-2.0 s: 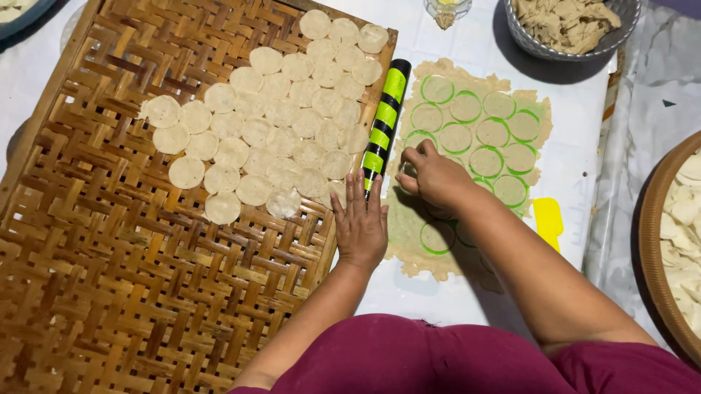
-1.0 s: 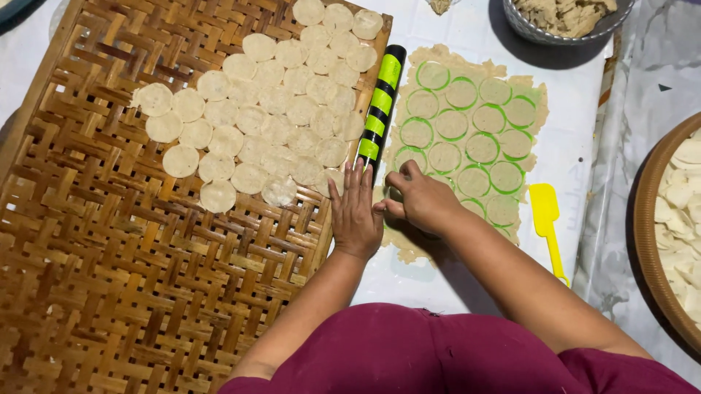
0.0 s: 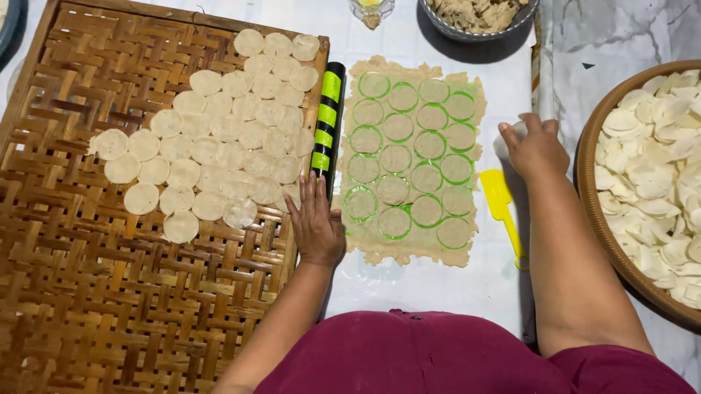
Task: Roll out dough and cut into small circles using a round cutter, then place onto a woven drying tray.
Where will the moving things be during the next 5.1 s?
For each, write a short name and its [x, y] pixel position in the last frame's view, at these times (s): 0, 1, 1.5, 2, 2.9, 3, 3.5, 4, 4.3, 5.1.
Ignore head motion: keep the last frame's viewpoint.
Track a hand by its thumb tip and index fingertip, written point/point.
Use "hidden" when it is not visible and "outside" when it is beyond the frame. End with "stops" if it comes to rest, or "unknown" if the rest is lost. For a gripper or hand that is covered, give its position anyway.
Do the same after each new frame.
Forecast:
yellow spatula: [502, 206] [514, 238] [491, 285] [476, 288] [450, 254] [438, 262] [411, 259] [402, 243] [373, 249] [518, 255]
clear plastic round cutter: [510, 142] [528, 137] stops
clump of dough trimmings: hidden hidden [463, 249] [451, 248] [425, 251] [417, 256] [381, 258] [367, 255] [358, 260] [355, 256]
left hand: [341, 211]/[323, 177] [434, 272]/[435, 247] [453, 285]/[453, 250] [450, 284]/[451, 260] [426, 278]/[426, 258] [420, 285]/[417, 259] [375, 267]/[371, 246] [357, 275]/[361, 247] [365, 269]/[340, 232] [342, 259]/[339, 234]
right hand: [504, 126]/[523, 122] [520, 268]/[523, 265] [502, 317]/[504, 313] [496, 318]/[497, 318] [464, 282]/[468, 281] [456, 286]/[458, 284] [425, 278]/[430, 280] [422, 264]/[425, 263] [409, 266]/[400, 257] [543, 287]/[541, 265]

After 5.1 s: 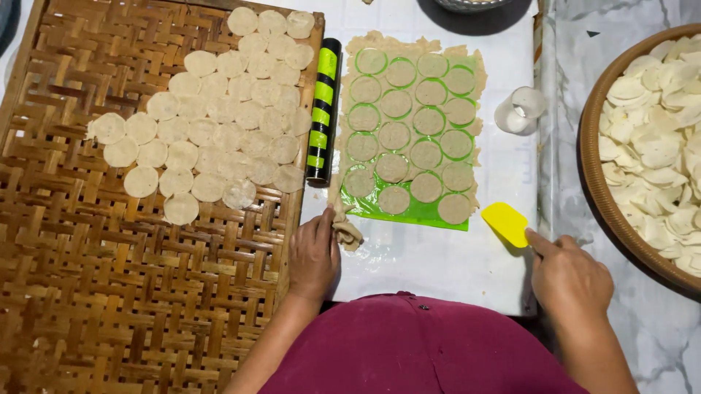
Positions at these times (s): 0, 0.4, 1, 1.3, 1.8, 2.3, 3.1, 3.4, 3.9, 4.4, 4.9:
yellow spatula: [512, 228] [499, 217] [511, 222] [514, 233] [536, 209] [526, 181] [503, 161] [521, 144] [527, 132] [509, 122] [517, 119]
clump of dough trimmings: [346, 231] [356, 237] [372, 247] [374, 248] [379, 252] [379, 249] [379, 243] stops
clump of dough trimmings: hidden hidden hidden hidden hidden hidden [510, 133] [516, 122] [513, 105] [517, 100] [515, 82]
left hand: [333, 234]/[329, 208] [378, 253]/[360, 216] [387, 258]/[368, 222] [389, 256]/[368, 221] [392, 256]/[371, 222] [393, 253]/[372, 220] [390, 247]/[371, 216] stops
right hand: [536, 259]/[534, 237] [518, 247]/[511, 229] [533, 254]/[522, 240] [543, 261]/[530, 248] [560, 242]/[546, 223] [545, 214]/[536, 196] [524, 193]/[516, 175] [535, 172]/[528, 155] [537, 159]/[531, 141] [523, 149]/[516, 135] [529, 146]/[523, 136]

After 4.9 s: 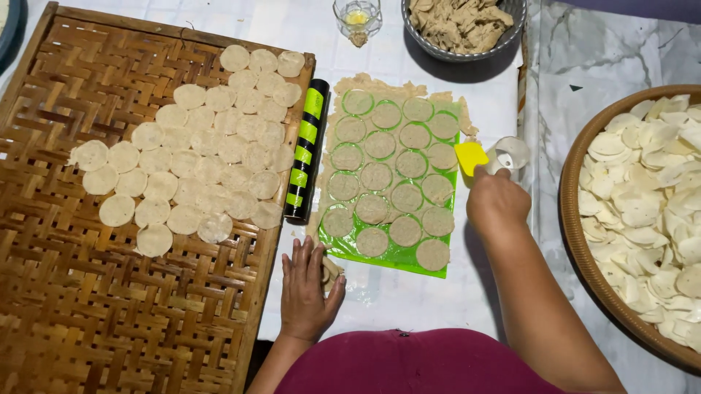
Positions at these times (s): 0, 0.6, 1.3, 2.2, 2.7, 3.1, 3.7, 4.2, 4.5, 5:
yellow spatula: [473, 160] [468, 117] [427, 99] [383, 76] [348, 70] [360, 71] [275, 163] [454, 242] [488, 263] [504, 230]
green and black striped rolling pin: [307, 150] [307, 150] [307, 150] [307, 150] [307, 150] [307, 150] [314, 151] [476, 232] [509, 250] [507, 242]
clump of dough trimmings: [331, 273] [324, 271] [318, 269] [320, 268] [322, 266] [318, 266] [309, 267] [320, 263] [320, 228] [338, 209]
clump of dough trimmings: [468, 126] [449, 103] [410, 86] [366, 70] [340, 73] [348, 81] stops
left hand: [341, 279]/[323, 246] [337, 278]/[320, 244] [332, 278]/[318, 243] [334, 276]/[319, 242] [332, 274]/[317, 241] [340, 274]/[320, 246] [314, 275]/[314, 244] [320, 274]/[323, 252] [318, 236]/[318, 212] [334, 218]/[337, 208]
right hand: [483, 186]/[481, 176] [482, 139]/[477, 128] [444, 118]/[440, 107] [405, 90]/[397, 84] [380, 97]/[364, 74] [379, 108]/[373, 82] [294, 189]/[323, 143] [455, 284]/[489, 235] [488, 294]/[523, 262] [504, 265]/[530, 244]

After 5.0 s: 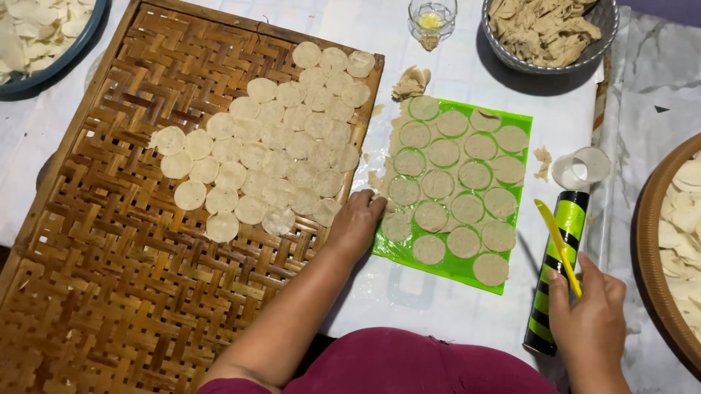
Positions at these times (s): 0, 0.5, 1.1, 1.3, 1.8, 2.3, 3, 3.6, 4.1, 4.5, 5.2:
yellow spatula: [556, 243] [444, 213] [461, 218] [466, 214] [472, 209] [485, 203] [518, 219] [410, 229] [448, 254] [464, 234] [477, 231]
clump of dough trimmings: [384, 205] [379, 159] [388, 128] [391, 132] [391, 102] [395, 48] [383, 58] stops
left hand: [378, 213]/[382, 203] [374, 163]/[373, 149] [382, 134]/[380, 127] [388, 146]/[386, 129] [386, 115]/[385, 91] [387, 56]/[389, 42] [391, 142]/[393, 130] [363, 175]/[430, 163] [391, 192]/[398, 187] [462, 234]/[455, 216] [387, 85]/[387, 77]
right hand: [554, 279]/[584, 260] [462, 240]/[459, 228] [472, 239]/[472, 231] [479, 237]/[477, 231] [485, 233]/[483, 226] [494, 229]/[496, 214] [524, 254]/[524, 235] [426, 257]/[421, 272] [469, 290]/[459, 271] [473, 273]/[470, 250] [486, 268]/[480, 251]

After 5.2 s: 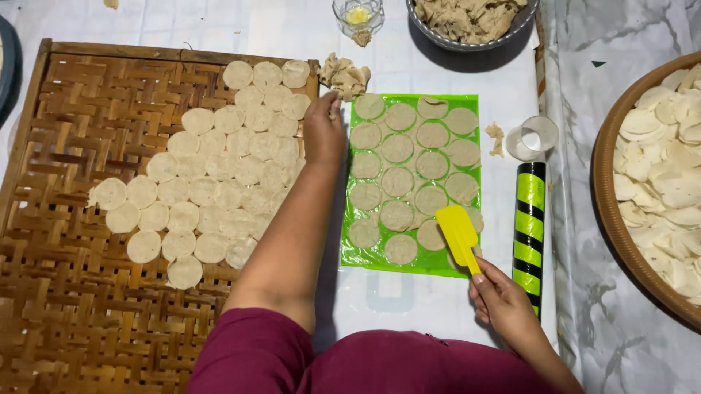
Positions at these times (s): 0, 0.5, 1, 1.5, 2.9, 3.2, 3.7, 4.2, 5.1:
yellow spatula: [461, 241] [512, 225] [492, 273] [492, 289] [468, 275] [467, 275] [486, 281] [481, 263] [473, 286]
small dough circle: [462, 254] [462, 254] [462, 254] [467, 261] [217, 111] [212, 111] [197, 109] [213, 119] [213, 119]
small dough circle: [473, 220] [473, 220] [473, 220] [473, 220] [473, 220] [473, 220] [473, 220] [473, 220] [448, 260]
left hand: [337, 104]/[336, 95] [341, 104]/[320, 64] [420, 230]/[421, 200] [460, 283]/[460, 262] [204, 105]/[202, 103] [197, 110]/[196, 109] [202, 109]/[179, 87] [363, 238]/[358, 212] [436, 286]/[446, 277]
right hand: [477, 280]/[468, 260] [533, 266]/[530, 242] [518, 314]/[510, 293] [520, 335]/[509, 311] [499, 311]/[492, 297] [500, 315]/[491, 297] [509, 332]/[499, 303] [495, 306]/[490, 285] [504, 335]/[491, 309]

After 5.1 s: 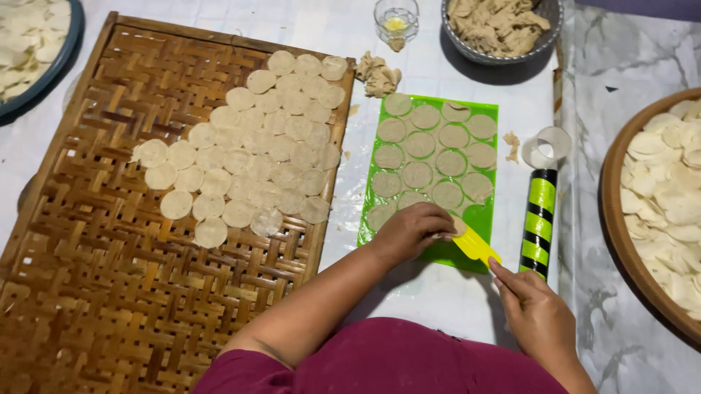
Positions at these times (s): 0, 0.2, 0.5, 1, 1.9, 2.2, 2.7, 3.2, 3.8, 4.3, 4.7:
yellow spatula: [476, 246] [461, 245] [467, 243] [471, 239] [490, 225] [470, 229] [481, 216] [522, 200] [484, 219] [486, 211] [515, 214]
small dough circle: [455, 225] [408, 206] [241, 139] [208, 101] stops
left hand: [444, 239]/[454, 231] [401, 203]/[405, 197] [238, 140]/[235, 129] [202, 96]/[206, 90] [255, 111]/[240, 89] [366, 203]/[370, 183] [390, 246]/[394, 224] stops
right hand: [502, 290]/[491, 268] [492, 288]/[480, 265] [495, 285]/[486, 264] [499, 281]/[492, 260] [503, 265]/[502, 247] [489, 265]/[481, 247] [495, 256]/[490, 236] [533, 241]/[526, 216] [500, 251]/[493, 228] [509, 266]/[501, 230] [527, 262]/[525, 231]

